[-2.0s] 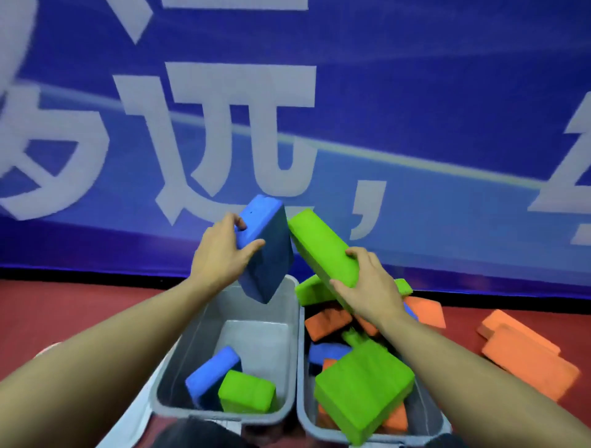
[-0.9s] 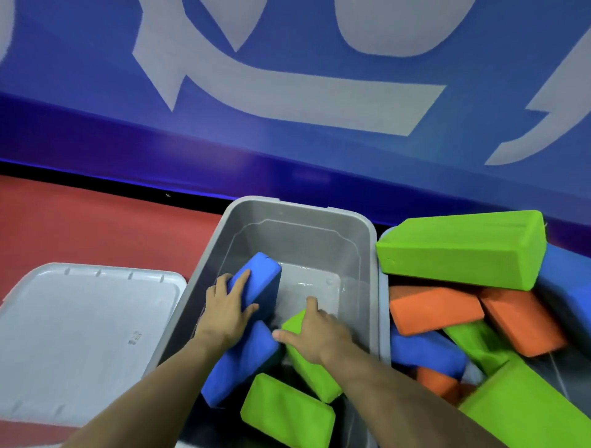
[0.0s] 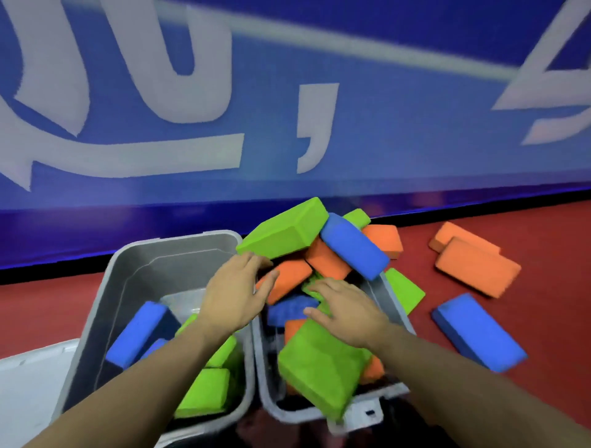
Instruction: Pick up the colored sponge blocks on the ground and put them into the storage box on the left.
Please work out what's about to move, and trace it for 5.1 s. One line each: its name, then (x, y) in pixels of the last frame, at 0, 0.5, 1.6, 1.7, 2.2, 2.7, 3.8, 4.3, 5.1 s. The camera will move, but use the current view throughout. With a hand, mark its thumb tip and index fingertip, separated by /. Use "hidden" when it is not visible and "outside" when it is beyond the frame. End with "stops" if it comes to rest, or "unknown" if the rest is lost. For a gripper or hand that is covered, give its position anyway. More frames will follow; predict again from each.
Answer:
green sponge block: (404, 290) (404, 290) (425, 291) (433, 278) (435, 155) (59, 227) (182, 287) (203, 262) (203, 262)
blue sponge block: (478, 333) (478, 333) (487, 335) (501, 327) (480, 234) (240, 225) (162, 239) (147, 246) (168, 266)
left hand: (276, 271)/(269, 268) (452, 309)/(437, 299) (443, 290)/(407, 312) (454, 276)/(411, 301) (470, 164)/(364, 198) (31, 239)/outside (152, 281)/(130, 290) (132, 295)/(151, 306) (133, 288)/(143, 301)
right hand: (304, 307)/(307, 287) (476, 316)/(490, 307) (494, 334)/(530, 339) (510, 324)/(548, 337) (516, 236)/(504, 262) (236, 240)/(283, 226) (169, 261)/(186, 242) (161, 262)/(163, 242) (177, 277)/(175, 265)

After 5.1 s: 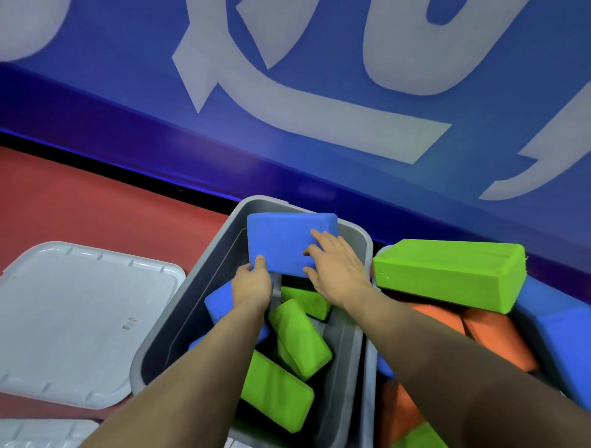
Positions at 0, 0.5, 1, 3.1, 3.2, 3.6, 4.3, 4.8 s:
blue sponge block: (288, 243) (296, 270) stops
green sponge block: (526, 290) (526, 290) (526, 290) outside (455, 49) (208, 199) (253, 240) (252, 234)
orange sponge block: (549, 330) (549, 330) (549, 330) hidden outside (428, 287) (352, 298) (299, 347)
left hand: (259, 255)/(257, 271) (443, 321)/(408, 299) outside unknown
right hand: (305, 266)/(306, 249) (476, 363)/(477, 316) outside unknown

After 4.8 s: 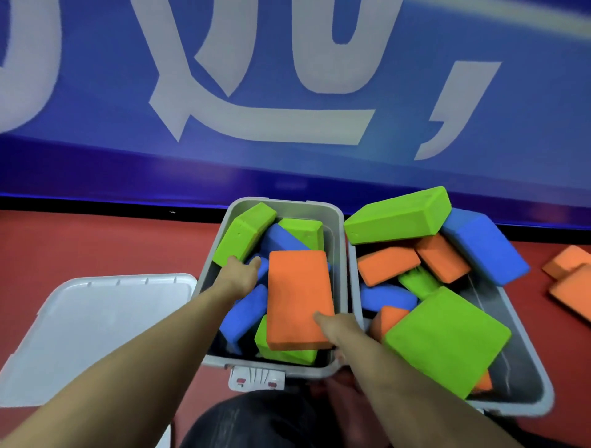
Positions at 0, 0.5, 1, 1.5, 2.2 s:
orange sponge block: (299, 298) (300, 271) (300, 271) hidden hidden
orange sponge block: (574, 292) (574, 292) (574, 292) (574, 292) (539, 299)
orange sponge block: (567, 261) (567, 261) (567, 261) (567, 261) (572, 279)
left hand: (257, 258)/(237, 267) (450, 268)/(420, 235) outside outside/(578, 275) (574, 274)/(538, 273)
right hand: (312, 309)/(335, 323) (466, 295)/(483, 269) outside outside outside

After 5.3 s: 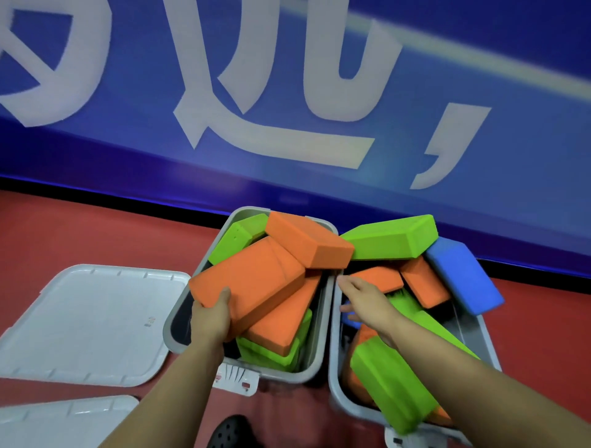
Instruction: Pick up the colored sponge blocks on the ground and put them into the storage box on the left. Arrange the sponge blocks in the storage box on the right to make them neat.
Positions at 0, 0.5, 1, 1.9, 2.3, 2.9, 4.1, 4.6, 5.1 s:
orange sponge block: (248, 282) (241, 287) stops
green sponge block: (397, 374) (397, 374) (412, 369) (386, 318) (384, 310) (383, 308) (356, 280) (382, 281) (401, 335)
orange sponge block: (358, 356) (358, 356) (358, 356) (358, 356) (358, 356) (358, 356) (371, 357) (438, 342) (503, 344)
orange sponge block: (440, 416) (440, 416) (440, 416) (440, 416) (410, 391) (411, 392) (440, 402) stops
left hand: (227, 286)/(206, 299) (277, 299)/(234, 292) (388, 365)/(352, 373) (403, 327)/(364, 284) (396, 324)/(367, 271) (392, 319)/(370, 268) (373, 289)/(343, 240) (409, 294)/(367, 244) (410, 358)/(402, 293)
right hand: (339, 276)/(334, 281) (453, 378)/(454, 355) (459, 378)/(472, 372) (441, 369)/(448, 357) (416, 401)/(418, 371) (424, 410)/(411, 364) (364, 352)/(383, 358) (460, 341)/(473, 345) (509, 369)/(524, 323)

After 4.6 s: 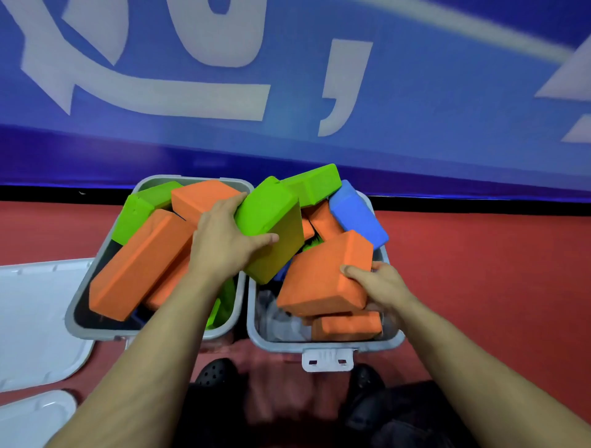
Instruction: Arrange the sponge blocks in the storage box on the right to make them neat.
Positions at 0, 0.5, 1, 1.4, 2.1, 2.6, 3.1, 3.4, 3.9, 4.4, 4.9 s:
green sponge block: (271, 228) (303, 276) (311, 297) (318, 301) (316, 297) (315, 312) (306, 314) stops
orange sponge block: (325, 273) (371, 264) (358, 260) (362, 266) (353, 254) (343, 235) (305, 240) (314, 254) (305, 259) stops
left hand: (282, 235)/(249, 195) (294, 292)/(289, 236) (303, 310)/(304, 257) (304, 314)/(315, 262) (306, 307)/(308, 257) (297, 329)/(309, 279) (287, 330)/(297, 286) (290, 332)/(299, 286) (325, 327)/(308, 294) (324, 327)/(307, 297) (322, 328)/(304, 303)
right hand: (342, 268)/(354, 270) (374, 282)/(390, 243) (363, 267)/(378, 230) (367, 268)/(380, 232) (360, 260)/(374, 228) (363, 239)/(378, 219) (325, 227)/(338, 215) (353, 255)/(362, 262) (348, 321)/(354, 304) (339, 333)/(338, 299) (337, 328)/(339, 298)

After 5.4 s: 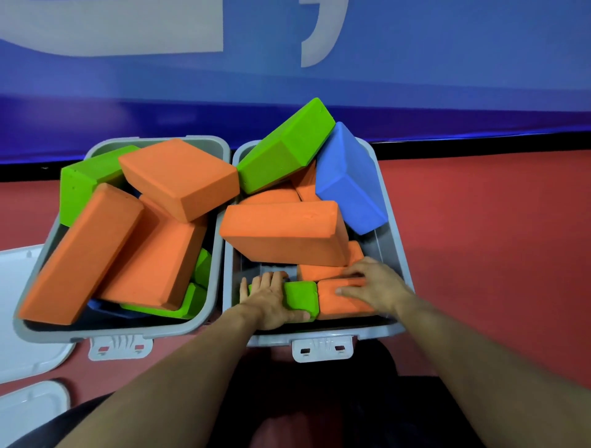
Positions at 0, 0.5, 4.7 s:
orange sponge block: (284, 233) (285, 231) (245, 174)
orange sponge block: (344, 298) (361, 288) (361, 288)
left hand: (311, 314)/(284, 275) (329, 260)/(325, 202) (236, 172)/(206, 134)
right hand: (335, 292)/(343, 271) (353, 251)/(350, 222) unknown

